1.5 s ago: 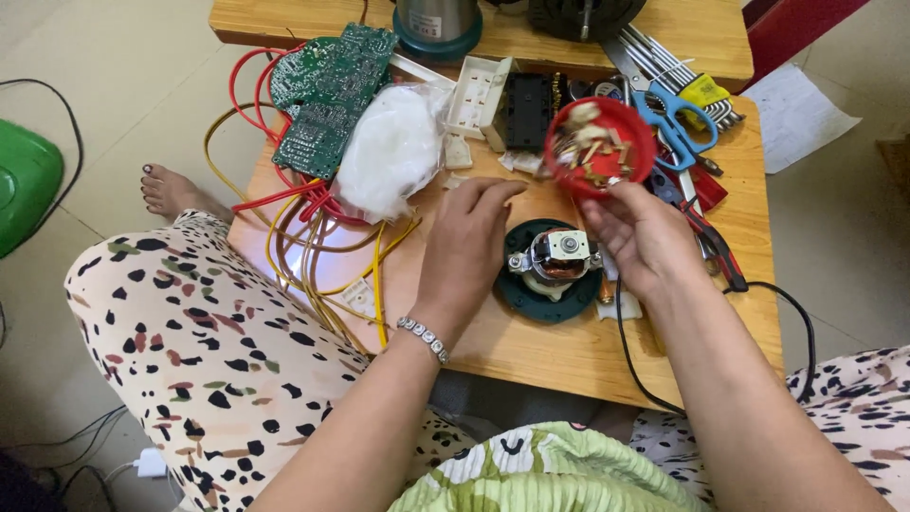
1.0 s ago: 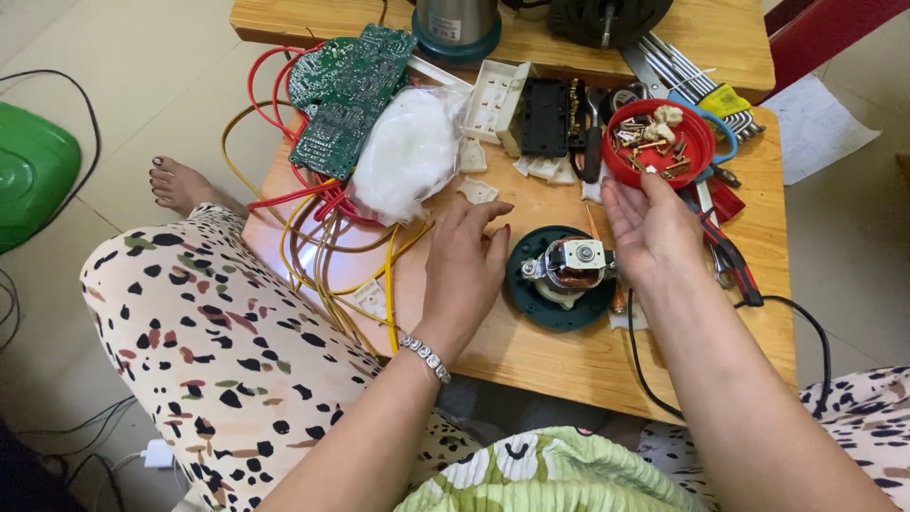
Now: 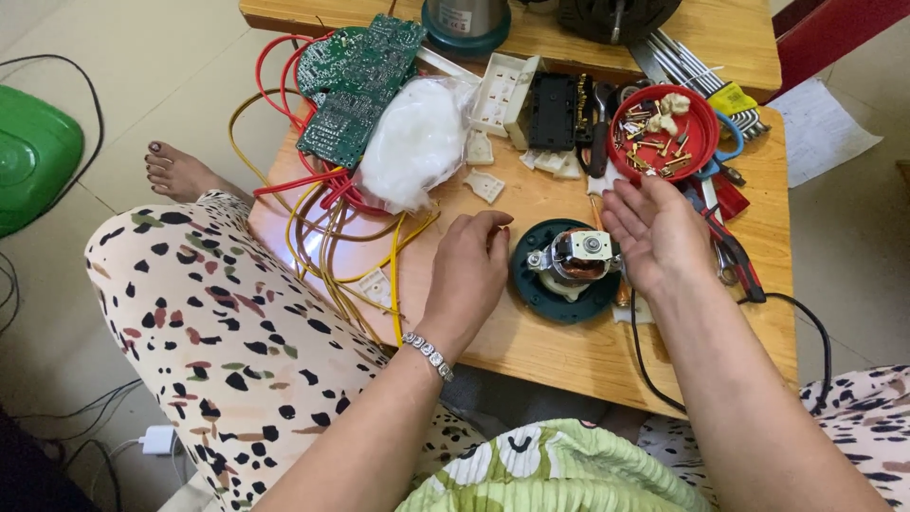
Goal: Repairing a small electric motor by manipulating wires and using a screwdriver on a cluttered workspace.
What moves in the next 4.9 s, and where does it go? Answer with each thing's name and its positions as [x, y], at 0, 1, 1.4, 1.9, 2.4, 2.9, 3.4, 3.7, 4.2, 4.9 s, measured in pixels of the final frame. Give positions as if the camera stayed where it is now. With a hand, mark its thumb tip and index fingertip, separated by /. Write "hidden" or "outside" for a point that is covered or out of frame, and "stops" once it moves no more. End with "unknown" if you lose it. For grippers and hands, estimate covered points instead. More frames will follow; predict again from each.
small electric motor on teal base: [569, 266] [563, 263] [554, 257] [524, 225] [522, 213] [514, 202] [513, 198] [511, 195] [514, 199] [516, 201]
thin orange screwdriver: [619, 282] [619, 282] [619, 282] [619, 282] [598, 262] [580, 244] [596, 245] [593, 262] [577, 264] [576, 264]
left hand: [504, 232]/[509, 223] [509, 248]/[520, 250] [505, 209]/[508, 242] [501, 192]/[485, 206] [519, 180]/[468, 191] [532, 186]/[472, 164] [529, 181]/[473, 161] [521, 179]/[467, 166] [528, 186]/[473, 166] [529, 189]/[473, 168]
right hand: [649, 173]/[646, 185] [624, 220]/[610, 253] [610, 211]/[603, 240] [599, 184]/[576, 202] [608, 184]/[569, 179] [583, 263]/[608, 236] [593, 272]/[597, 255] [593, 286]/[593, 260] [582, 286]/[579, 252] [578, 284]/[578, 250]

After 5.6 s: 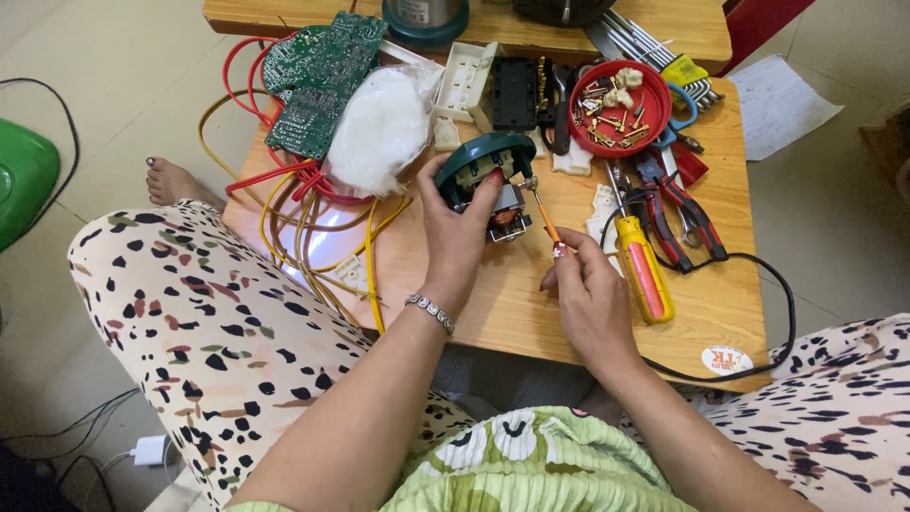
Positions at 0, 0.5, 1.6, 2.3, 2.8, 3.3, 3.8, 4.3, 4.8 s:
small electric motor on teal base: [493, 183] [494, 185] [522, 227] stops
thin orange screwdriver: [550, 232] [554, 235] [575, 213] [574, 219] [572, 220] [569, 218] [575, 228] stops
left hand: [509, 173]/[452, 153] [506, 172]/[453, 154] [506, 176]/[514, 212] [473, 200]/[470, 216] [490, 228]/[473, 209] [488, 230]/[470, 211] [493, 238]/[473, 185] [495, 236]/[490, 206] [494, 236]/[491, 207]
right hand: [565, 254]/[552, 238] [563, 256]/[555, 241] [577, 229]/[566, 226] [584, 208]/[570, 226] [570, 204]/[564, 230] [569, 214]/[567, 239] [559, 239]/[565, 229] stops

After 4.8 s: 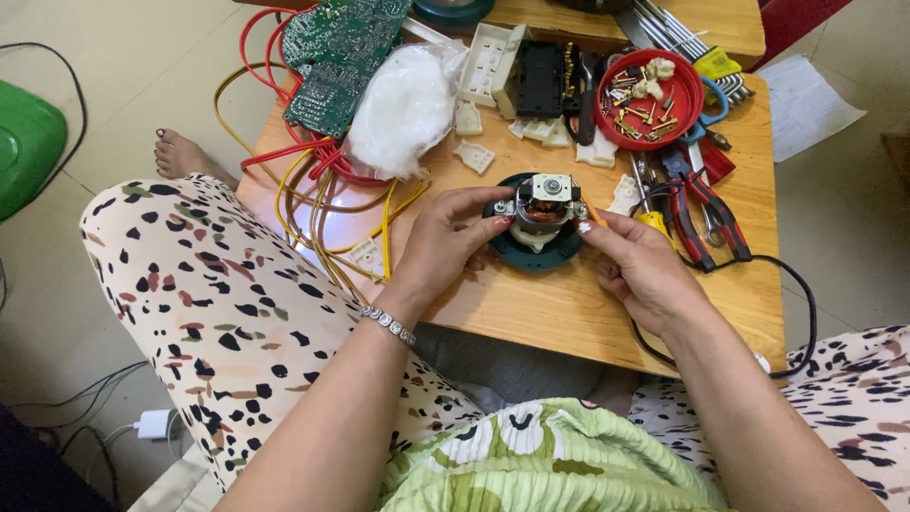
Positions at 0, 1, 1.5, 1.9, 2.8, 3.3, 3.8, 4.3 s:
small electric motor on teal base: [539, 218] [539, 216] [536, 222] [539, 219] [518, 191] [525, 207] stops
thin orange screwdriver: [597, 218] [588, 211] [583, 208] [603, 230] [595, 213] [575, 199] [581, 201] [582, 204]
left hand: [511, 224]/[509, 194] [509, 227]/[507, 197] [509, 230]/[504, 201] [521, 241]/[498, 169] [486, 202]/[481, 180] [497, 221]/[489, 180] [504, 236]/[497, 193] [504, 210]/[497, 187]
right hand: [578, 224]/[581, 217] [582, 198]/[582, 227] [582, 208]/[575, 232] [614, 189]/[592, 221] [600, 183]/[590, 204] [561, 201]/[569, 208] [562, 208]/[565, 201] [567, 207]/[565, 202]

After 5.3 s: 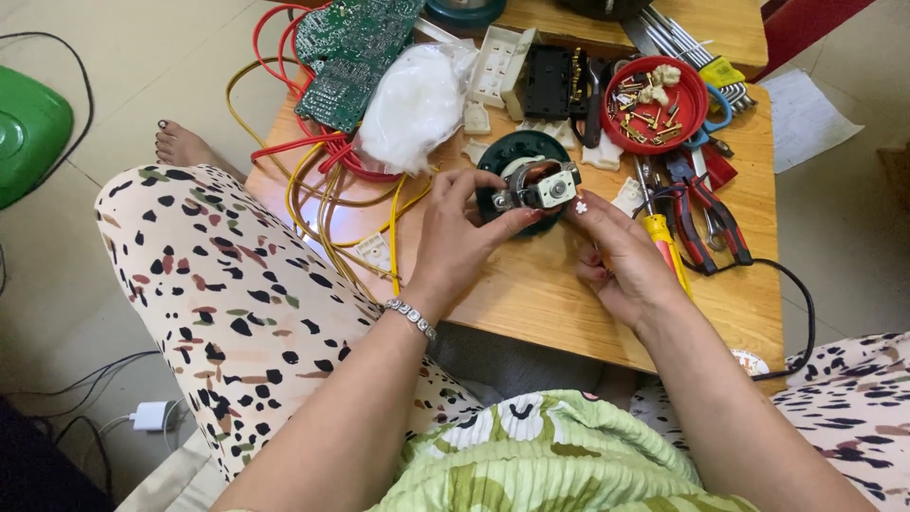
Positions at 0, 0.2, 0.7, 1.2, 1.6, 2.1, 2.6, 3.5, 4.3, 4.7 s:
small electric motor on teal base: [530, 183] [532, 182] [530, 169] [545, 172] [540, 185] [527, 184] [520, 181] [523, 179] [521, 181] [529, 170]
thin orange screwdriver: [591, 235] [586, 210] [588, 215] [589, 223] [577, 227] [586, 233] [578, 239] [560, 259] [571, 247] [584, 234]
left hand: [536, 215]/[503, 187] [561, 216]/[503, 196] [554, 223]/[500, 183] [557, 231]/[507, 138] [568, 254]/[509, 127] [559, 237]/[497, 128] [560, 233]/[484, 124] [554, 236]/[486, 136] [551, 235]/[503, 114] [553, 234]/[500, 136]
right hand: [572, 204]/[576, 190] [567, 211]/[581, 193] [559, 226]/[580, 189] [568, 238]/[584, 201] [570, 250]/[569, 213] [586, 259]/[585, 237] [580, 263]/[578, 239] [564, 216]/[547, 229] [567, 221]/[561, 205] [579, 217]/[571, 189]

